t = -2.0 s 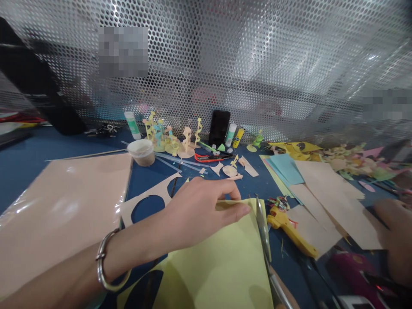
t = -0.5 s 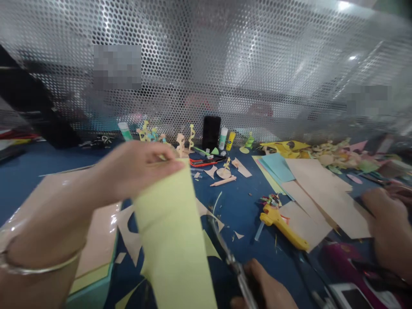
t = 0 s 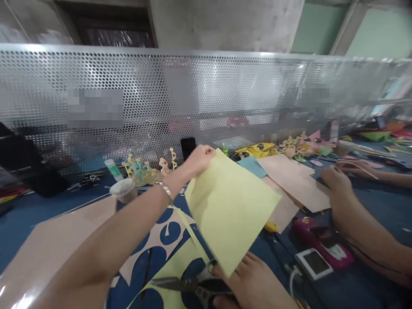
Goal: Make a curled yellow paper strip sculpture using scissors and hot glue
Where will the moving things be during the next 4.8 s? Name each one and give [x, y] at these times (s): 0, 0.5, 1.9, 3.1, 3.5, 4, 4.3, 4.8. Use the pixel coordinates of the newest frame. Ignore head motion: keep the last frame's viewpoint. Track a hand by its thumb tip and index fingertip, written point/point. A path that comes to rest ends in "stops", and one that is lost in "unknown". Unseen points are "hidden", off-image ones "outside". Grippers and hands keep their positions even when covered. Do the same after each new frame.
yellow paper sheet: [232, 206] hidden [247, 195] stops
metal scissors: [192, 285] [199, 284] [210, 219] [210, 211] stops
narrow yellow paper strip: [191, 232] [191, 232] [184, 218] [215, 234] [214, 226] [214, 227] [216, 233] [213, 231]
right hand: [215, 301]/[216, 278] [246, 301]/[238, 293] [213, 228]/[209, 214] [217, 223]/[218, 221] [227, 223]/[219, 219] [226, 223]/[221, 217] [217, 234]/[219, 239] [212, 233]/[214, 242]

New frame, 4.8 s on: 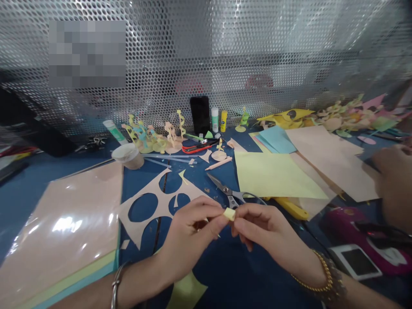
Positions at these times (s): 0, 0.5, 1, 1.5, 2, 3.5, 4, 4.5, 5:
left hand: [226, 220]/[232, 223] [226, 209]/[223, 217] [233, 214]/[230, 223] [232, 216]/[235, 227] [229, 215]/[237, 209] [225, 209]/[222, 217] [226, 217]/[223, 218] [228, 218]/[228, 222] [225, 210]/[225, 216]
right hand: [230, 221]/[231, 229] [231, 220]/[229, 216] [234, 214]/[233, 211] [252, 204]/[244, 192] [236, 211]/[232, 216] [235, 220]/[229, 211] [236, 218]/[231, 218] [238, 218]/[235, 220] [240, 218]/[238, 220]

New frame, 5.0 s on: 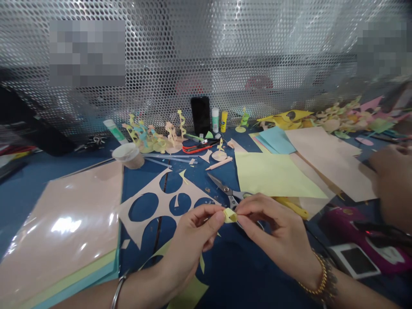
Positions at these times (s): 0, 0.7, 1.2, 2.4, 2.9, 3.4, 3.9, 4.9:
narrow yellow paper strip: [229, 216] [230, 216] [231, 218] [231, 231] [233, 229] stops
round red hand mirror: hidden hidden hidden [68, 185] [86, 181] [80, 164] [74, 148] [138, 156]
left hand: [227, 209]/[226, 214] [228, 214]/[228, 217] [234, 223]/[233, 204] [236, 223]/[234, 219] [109, 156]/[99, 159] unknown

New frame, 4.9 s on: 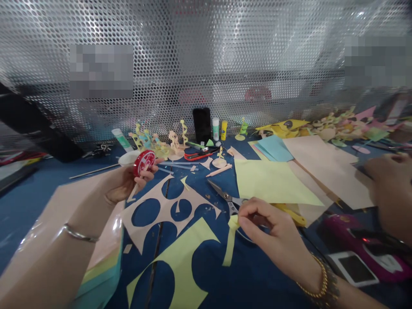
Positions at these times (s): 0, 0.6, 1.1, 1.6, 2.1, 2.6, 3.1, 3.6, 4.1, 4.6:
narrow yellow paper strip: [232, 231] [232, 227] [232, 226] [228, 224] [227, 219] [231, 219] stops
round red hand mirror: [144, 163] [114, 176] [69, 196] stops
right hand: [240, 218]/[241, 226] [240, 214]/[239, 221] [239, 211]/[239, 217] [234, 218]/[234, 224] [233, 217]/[234, 225] [233, 217]/[235, 224] [233, 221]/[235, 228] [233, 221]/[236, 227] [231, 222]/[236, 229] [232, 219]/[237, 226]

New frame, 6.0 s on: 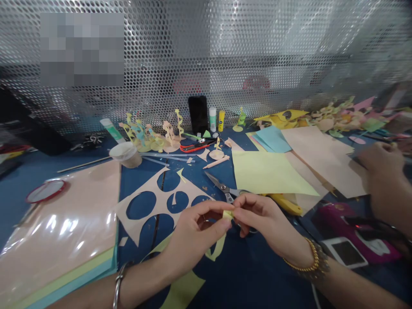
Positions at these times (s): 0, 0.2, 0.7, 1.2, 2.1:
left hand: [229, 219]/[234, 210] [228, 217]/[231, 210] [229, 211]/[228, 220] [225, 210]/[219, 222] [224, 208]/[226, 212]

